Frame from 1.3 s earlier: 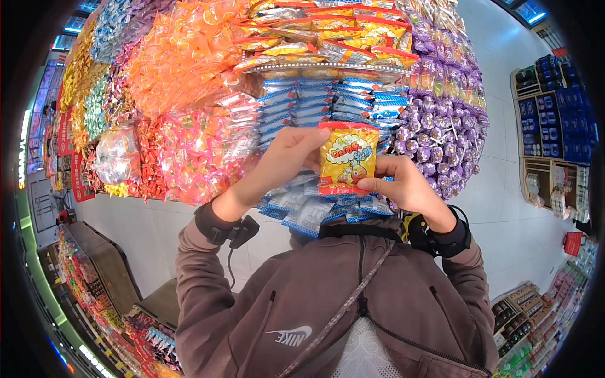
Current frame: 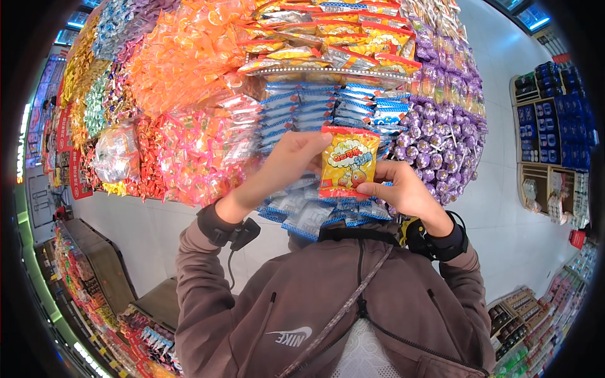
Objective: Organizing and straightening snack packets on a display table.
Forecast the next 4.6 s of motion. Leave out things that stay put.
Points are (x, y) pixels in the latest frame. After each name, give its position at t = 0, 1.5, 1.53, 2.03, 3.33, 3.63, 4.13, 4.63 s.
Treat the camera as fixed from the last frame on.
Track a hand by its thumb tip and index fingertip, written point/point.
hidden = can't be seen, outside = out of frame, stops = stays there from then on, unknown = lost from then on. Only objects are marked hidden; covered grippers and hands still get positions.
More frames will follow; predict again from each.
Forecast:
yellow snack packet with red edges: (349, 163) (436, 32) (431, 31) (393, 37) (376, 46) (369, 47) (367, 45) hidden
left hand: (331, 133)/(341, 147) (394, 53)/(389, 34) (394, 54)/(388, 35) (376, 70)/(377, 54) (365, 72)/(370, 56) (368, 72)/(372, 57) (367, 70)/(369, 53) (382, 51)/(376, 37)
right hand: (360, 186)/(356, 179) (449, 31)/(450, 30) (444, 29)/(446, 28) (407, 33)/(416, 31) (393, 50)/(388, 45) (388, 55)/(381, 48) (385, 50)/(383, 50) (460, 81)/(456, 75)

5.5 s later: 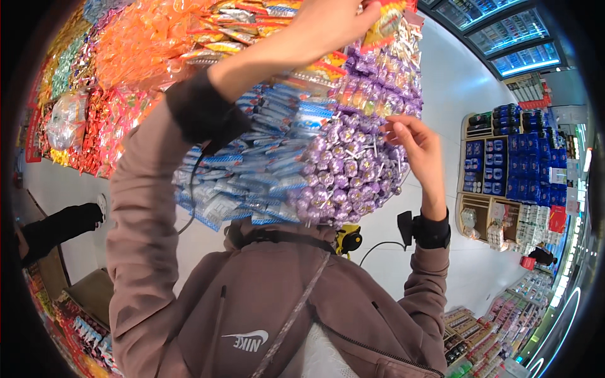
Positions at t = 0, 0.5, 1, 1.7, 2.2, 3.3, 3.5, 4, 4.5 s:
yellow snack packet with red edges: (383, 24) (362, 149) (356, 176) (352, 179) (354, 171) (315, 170) (333, 123) (293, 5) (265, 16)
left hand: (388, 14)/(377, 5) (332, 118)/(327, 125) (336, 138)/(330, 145) (336, 141)/(329, 150) (332, 133)/(326, 142) (278, 163)/(280, 141) (227, 83)/(226, 71) (237, 31)/(241, 24) (237, 47)/(244, 33)
right hand: (395, 124)/(388, 117) (363, 190)/(354, 180) (345, 215)/(338, 207) (342, 219)/(336, 211) (344, 213)/(338, 199) (328, 176)/(332, 160) (342, 131)/(353, 112) (301, 9)/outside (277, 22)/(288, 10)

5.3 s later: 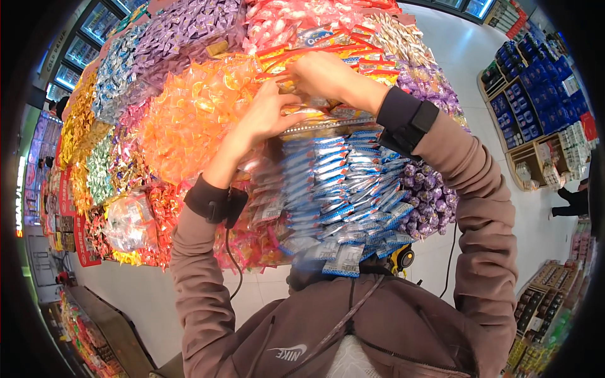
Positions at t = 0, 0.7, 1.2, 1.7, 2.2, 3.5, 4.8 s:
yellow snack packet with red edges: hidden hidden hidden (311, 69) (335, 182) (320, 221) (323, 220)
left hand: (302, 116)/(298, 98) (302, 106)/(298, 93) (313, 88)/(310, 81) (296, 63)/(290, 58) (314, 174)/(317, 162) (315, 189)/(315, 193) unknown
right hand: (303, 80)/(302, 75) (299, 92)/(298, 90) (374, 154)/(372, 142) (373, 166)/(370, 158) (364, 188)/(358, 192) (345, 247)/(348, 258) (344, 247)/(342, 258)

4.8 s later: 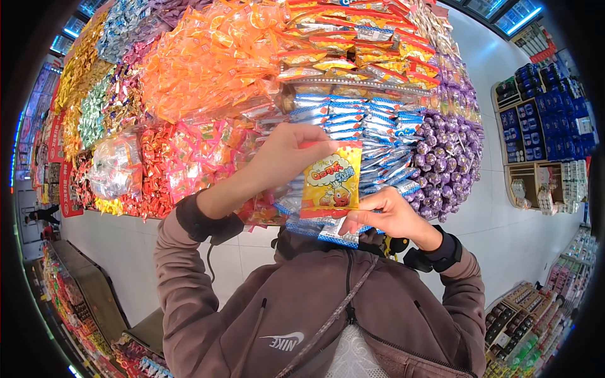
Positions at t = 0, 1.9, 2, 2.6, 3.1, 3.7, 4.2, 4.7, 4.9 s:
yellow snack packet with red edges: (332, 180) (407, 31) (401, 30) (329, 43) hidden hidden hidden hidden hidden
blue and white QQ candy packet: (374, 34) (374, 34) (374, 34) (374, 34) (374, 34) (374, 34) (405, 13) (475, 201) (460, 214)
right hand: (351, 213)/(345, 225) (412, 39)/(417, 21) (407, 37)/(412, 19) (343, 46)/(340, 40) (329, 47)/(329, 47) (420, 171)/(418, 156) (435, 196)/(432, 186) (479, 194)/(458, 184) (455, 223)/(448, 205)

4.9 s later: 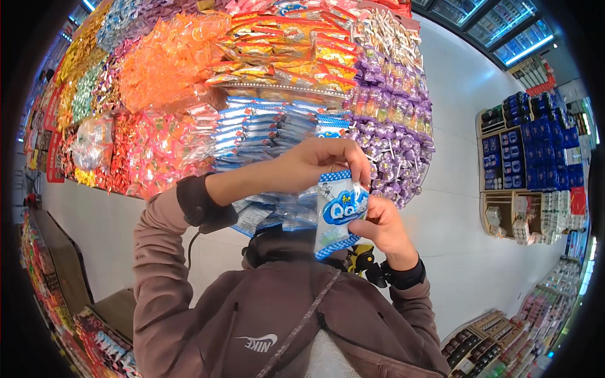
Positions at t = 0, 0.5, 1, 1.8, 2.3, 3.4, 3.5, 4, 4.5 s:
blue and white QQ candy packet: (340, 214) (356, 200) (358, 204) (320, 222) (322, 191) (235, 182) (237, 181) (241, 180) (242, 178)
left hand: (351, 180)/(356, 176) (345, 171)/(348, 176) (349, 172)/(341, 194) (307, 229)/(313, 213) (215, 182)/(214, 172) (230, 201)/(233, 188) (229, 201)/(234, 189) (228, 199)/(232, 184) (229, 192)/(234, 181)
right hand: (346, 226)/(337, 205) (360, 212)/(353, 199) (362, 220)/(357, 204) (327, 231)/(324, 208) (325, 196)/(334, 189) (251, 184)/(245, 174) (253, 181)/(249, 174) (252, 180)/(254, 178) (253, 180)/(253, 178)

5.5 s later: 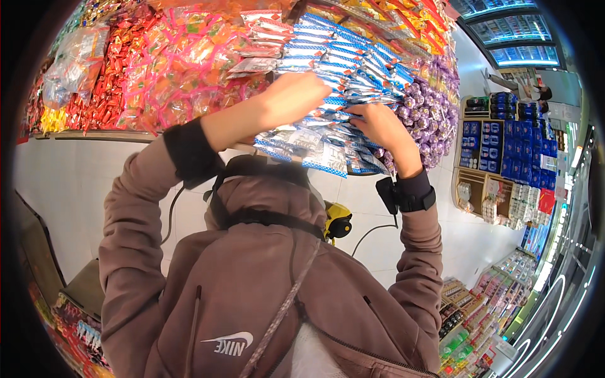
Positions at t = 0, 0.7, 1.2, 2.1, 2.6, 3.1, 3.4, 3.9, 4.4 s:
blue and white QQ candy packet: hidden hidden hidden (324, 113) (337, 107) (328, 112) (323, 110) stops
left hand: (317, 103)/(318, 93) (318, 98)/(316, 94) (319, 101)/(317, 94) (270, 109)/(272, 103) (314, 114)/(320, 120) (308, 122)/(314, 125) (305, 120)/(312, 123) (302, 119)/(309, 123) (300, 117)/(307, 121)
right hand: (353, 118)/(348, 108) (347, 121)/(335, 110) (350, 114)/(351, 116) (339, 113)/(340, 107) (365, 93)/(363, 91) (355, 97)/(350, 97) (352, 94)/(346, 94) stops

